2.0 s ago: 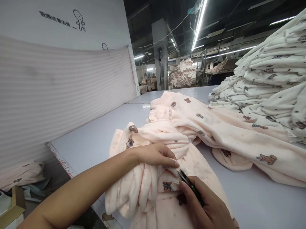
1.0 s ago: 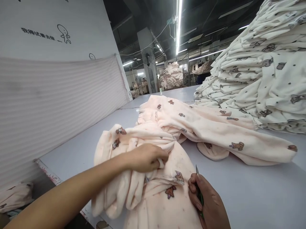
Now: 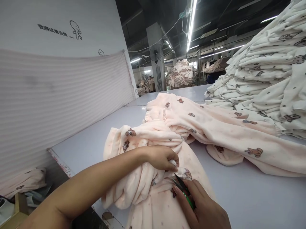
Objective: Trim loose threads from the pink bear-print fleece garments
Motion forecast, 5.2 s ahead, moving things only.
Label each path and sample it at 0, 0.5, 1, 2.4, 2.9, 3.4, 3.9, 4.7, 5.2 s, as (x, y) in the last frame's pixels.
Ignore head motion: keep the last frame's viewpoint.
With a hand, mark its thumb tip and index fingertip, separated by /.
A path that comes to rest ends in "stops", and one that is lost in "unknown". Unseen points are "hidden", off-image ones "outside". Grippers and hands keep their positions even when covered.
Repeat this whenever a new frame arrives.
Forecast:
green-handled thread snips: (184, 191) (196, 185) (195, 193) (202, 187) (188, 174) (185, 183) (192, 168) (229, 200) (215, 193)
pink bear-print fleece garment: (155, 175) (155, 175) (156, 171) (159, 171) (158, 174) (159, 170) (157, 161) (161, 177) (161, 165)
left hand: (176, 171)/(176, 170) (175, 175)/(176, 171) (174, 173)/(167, 177) (161, 157)/(163, 157) (165, 170)/(169, 166) (160, 163)/(170, 163) (152, 129)/(162, 128) (174, 163)/(178, 156) (174, 158)/(172, 148)
right hand: (177, 191)/(178, 186) (186, 178)/(183, 176) (183, 189)/(189, 197) (192, 178)/(191, 180) (174, 172)/(176, 174) (174, 180)/(176, 188) (190, 169)/(184, 179) (224, 180)/(216, 186) unknown

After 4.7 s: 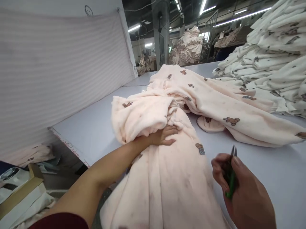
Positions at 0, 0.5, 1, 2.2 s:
green-handled thread snips: (231, 173) (217, 167) (204, 162) hidden
pink bear-print fleece garment: (160, 153) (161, 142) (158, 147) (156, 146)
left hand: (174, 141)/(179, 134) (175, 135)/(174, 127) (145, 168)/(146, 152) (144, 192)/(155, 182)

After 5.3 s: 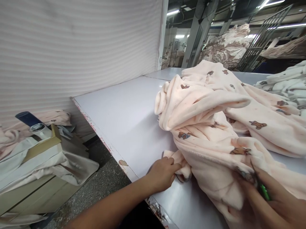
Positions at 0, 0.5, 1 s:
left hand: (174, 175)/(182, 169) (192, 208)/(207, 210) (178, 165)/(174, 175)

